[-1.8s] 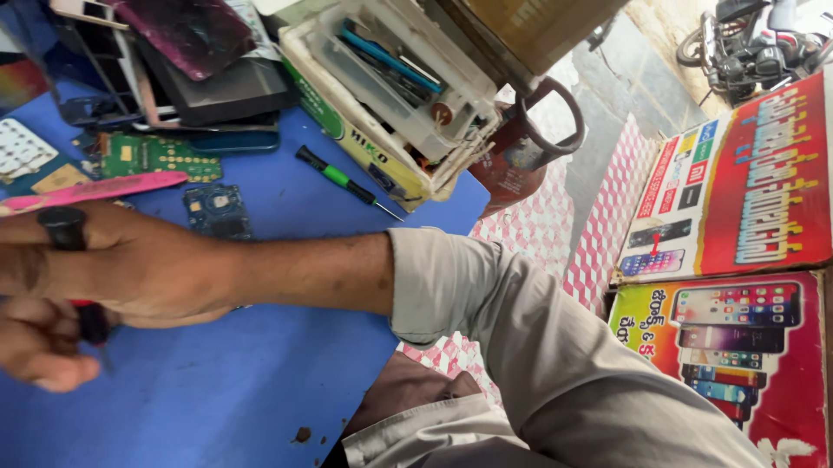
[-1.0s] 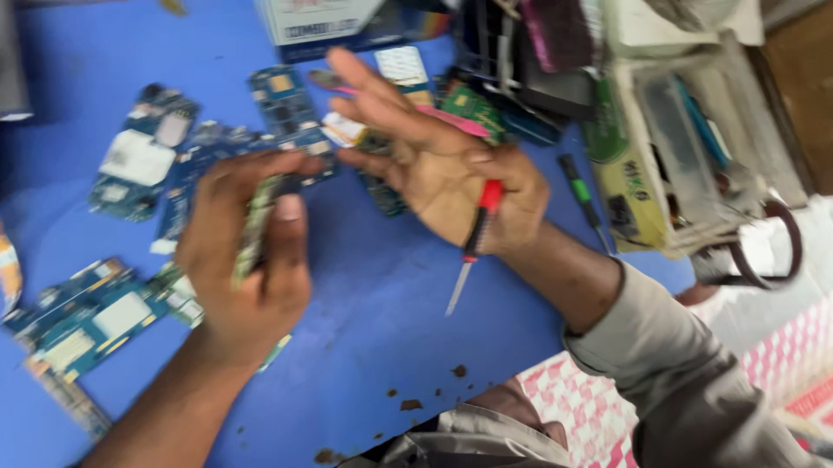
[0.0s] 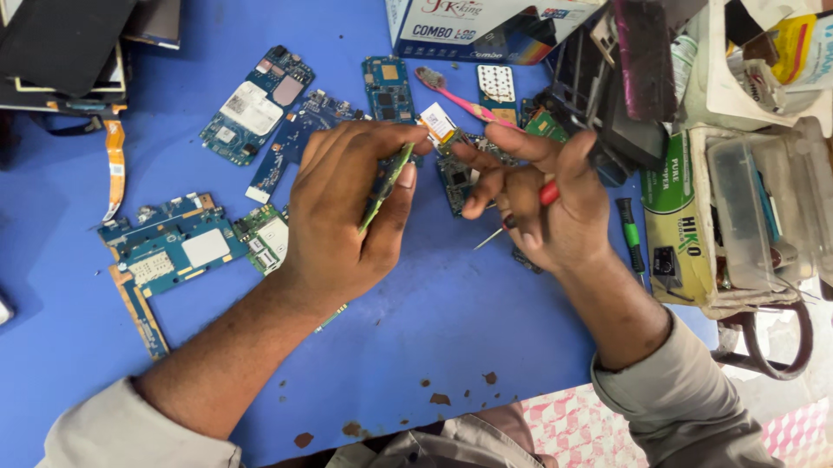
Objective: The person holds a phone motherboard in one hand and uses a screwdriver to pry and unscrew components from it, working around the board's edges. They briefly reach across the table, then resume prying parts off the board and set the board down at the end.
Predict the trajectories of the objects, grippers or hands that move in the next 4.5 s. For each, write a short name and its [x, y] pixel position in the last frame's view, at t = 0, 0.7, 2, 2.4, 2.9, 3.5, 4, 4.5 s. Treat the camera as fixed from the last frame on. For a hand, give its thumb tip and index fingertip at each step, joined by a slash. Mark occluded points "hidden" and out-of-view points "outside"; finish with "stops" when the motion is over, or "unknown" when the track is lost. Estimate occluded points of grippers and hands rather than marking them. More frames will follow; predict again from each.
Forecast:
green phone motherboard with silver shields: [387, 187] [355, 153] [365, 154] [357, 155] [354, 155] [366, 161] [369, 163] [383, 198]
red and black screwdriver: [540, 200] [545, 191] [470, 255] [483, 252] [468, 257] [490, 238] [502, 241] [524, 213]
left hand: [409, 162]/[416, 133] [392, 143]/[404, 125] [284, 113]/[403, 132] [270, 91]/[401, 134] [260, 92]/[395, 134] [276, 113]/[409, 140] [282, 118]/[416, 132] [257, 121]/[415, 204]
right hand: [583, 135]/[495, 138] [558, 145]/[527, 147] [449, 242]/[442, 228] [463, 235]/[456, 223] [442, 246]/[441, 227] [473, 224]/[468, 203] [495, 223]/[489, 200] [509, 204]/[511, 176]

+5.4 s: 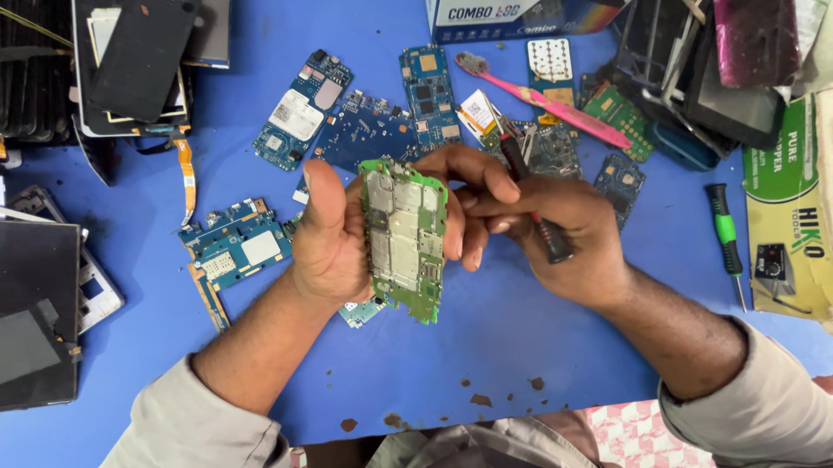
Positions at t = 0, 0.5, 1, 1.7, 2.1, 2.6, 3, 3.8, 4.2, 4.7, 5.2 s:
green phone motherboard with silver shields: [405, 238] [407, 240] [395, 231] [391, 229] [391, 231] [397, 232] [394, 230] [392, 233] [394, 235] [398, 234] [413, 224]
red and black screwdriver: [526, 190] [529, 186] [539, 181] [556, 172] [516, 198] [528, 198] [532, 200] [545, 179] [540, 189] [538, 185] [539, 180]
left hand: [294, 166]/[443, 261] [304, 166]/[459, 251] [277, 150]/[437, 253] [251, 154]/[422, 248] [264, 151]/[423, 251] [287, 156]/[429, 256] [283, 153]/[427, 251] [279, 154]/[423, 255] [279, 158]/[426, 257] [288, 158]/[429, 257] [419, 206]/[459, 236]
right hand: [499, 220]/[484, 205] [490, 233]/[495, 225] [508, 193]/[503, 191] [503, 186]/[502, 175] [462, 265]/[475, 212] [460, 267]/[482, 213] [474, 255]/[487, 219] [497, 186]/[495, 179] [487, 205]/[501, 205] [484, 205]/[497, 197] [487, 202]/[499, 197]

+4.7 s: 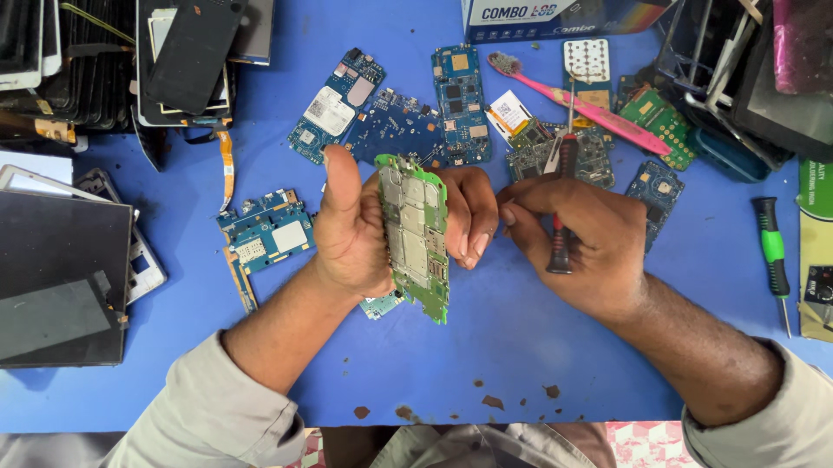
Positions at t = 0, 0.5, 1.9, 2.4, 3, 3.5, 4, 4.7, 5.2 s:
green phone motherboard with silver shields: [414, 235] [428, 226] [454, 209] [451, 208] [459, 202] [495, 151] [457, 127] [459, 131] [458, 135]
red and black screwdriver: [564, 191] [565, 187] [567, 182] [583, 186] [541, 198] [576, 181] [611, 175] [618, 179] [614, 174]
left hand: [311, 156]/[444, 260] [434, 209]/[475, 241] [434, 160]/[494, 169] [424, 142]/[498, 169] [430, 159]/[483, 166] [481, 192]/[495, 169] [445, 160]/[462, 143] [447, 162]/[464, 144] [457, 162]/[467, 142]
right hand: [506, 210]/[520, 202] [510, 207]/[522, 202] [521, 195]/[526, 177] [536, 188]/[544, 188] [497, 226]/[508, 214] [535, 180]/[537, 169] [716, 173]/[585, 168] [721, 166]/[587, 181] [704, 138]/[584, 174]

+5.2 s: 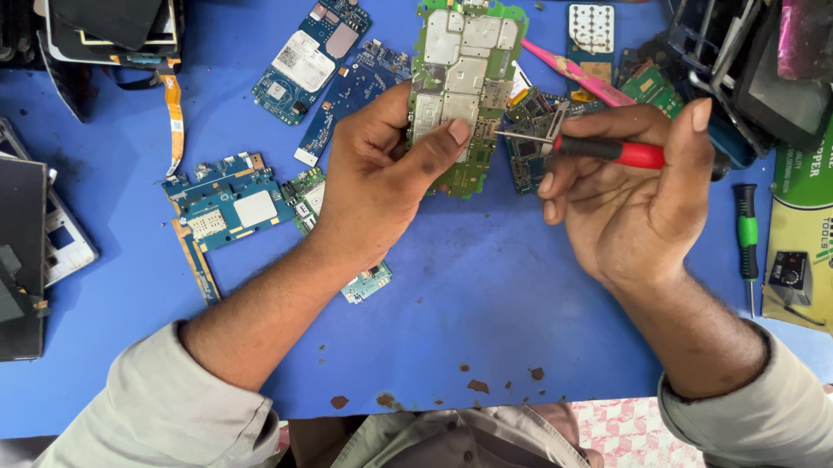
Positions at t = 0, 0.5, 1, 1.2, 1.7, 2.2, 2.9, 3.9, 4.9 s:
green phone motherboard with silver shields: [463, 97] [468, 100] [470, 104] [468, 101] [460, 91] [456, 90] [453, 88] [457, 91] [452, 75]
red and black screwdriver: [621, 152] [618, 148] [617, 151] [615, 148] [615, 142] [617, 140] [604, 137] [601, 152] [575, 191]
left hand: [461, 128]/[472, 107] [464, 133]/[473, 112] [465, 135]/[476, 113] [462, 131]/[473, 111] [457, 123]/[470, 102] [454, 124]/[469, 102] [469, 131]/[472, 99] [479, 133]/[474, 104] [430, 95]/[472, 92]
right hand: [719, 118]/[590, 150] [689, 104]/[580, 140] [672, 109]/[574, 146] [673, 109]/[575, 143] [672, 110]/[582, 136] [670, 113]/[586, 141] [651, 108]/[585, 131] [648, 124]/[569, 141] [550, 196]/[562, 138]

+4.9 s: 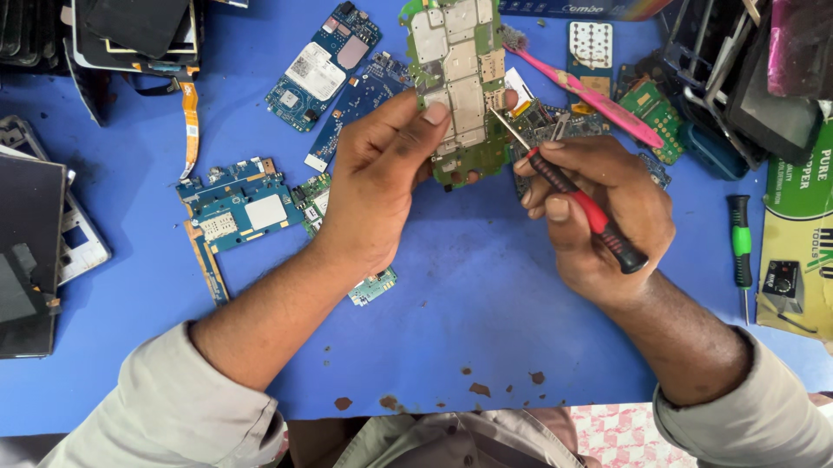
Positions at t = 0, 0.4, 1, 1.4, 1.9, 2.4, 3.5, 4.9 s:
green phone motherboard with silver shields: [459, 88] [459, 84] [467, 100] [465, 116] [461, 122] [468, 128] [475, 133] [467, 128]
red and black screwdriver: [577, 200] [571, 204] [607, 218] [613, 197] [619, 178] [616, 163] [612, 156] [620, 159]
left hand: [439, 107]/[478, 104] [388, 73]/[476, 84] [467, 132]/[483, 101] [480, 145]/[488, 106] [478, 145]/[486, 110] [484, 153]/[493, 122] [485, 155]/[502, 133] [476, 144]/[497, 123]
right hand: [552, 204]/[563, 150] [550, 213]/[558, 153] [604, 221]/[586, 167] [633, 190]/[594, 157] [649, 166]/[592, 155] [647, 138]/[586, 152] [632, 121]/[581, 149] [655, 133]/[588, 149]

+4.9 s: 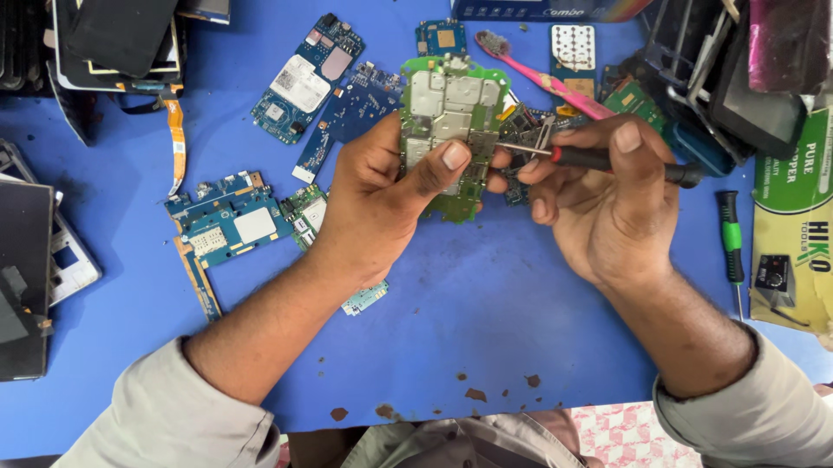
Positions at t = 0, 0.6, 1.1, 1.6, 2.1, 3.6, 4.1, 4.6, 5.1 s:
green phone motherboard with silver shields: [450, 135] [449, 137] [447, 136] [449, 135] [459, 139] [457, 144] [464, 154] stops
red and black screwdriver: [605, 160] [603, 158] [595, 154] [602, 166] [602, 155] [607, 159] [605, 158] [596, 158] [589, 153]
left hand: [460, 151]/[480, 129] [462, 154]/[478, 133] [464, 154]/[483, 134] [460, 153]/[477, 133] [467, 156]/[488, 138] [460, 146]/[484, 141] [467, 157]/[485, 155] stops
right hand: [638, 133]/[574, 151] [629, 133]/[570, 149] [622, 125]/[567, 146] [622, 158]/[568, 150] [624, 132]/[572, 146] [628, 127]/[570, 147] [616, 117]/[566, 156] [603, 120]/[557, 155] [594, 114]/[548, 150]

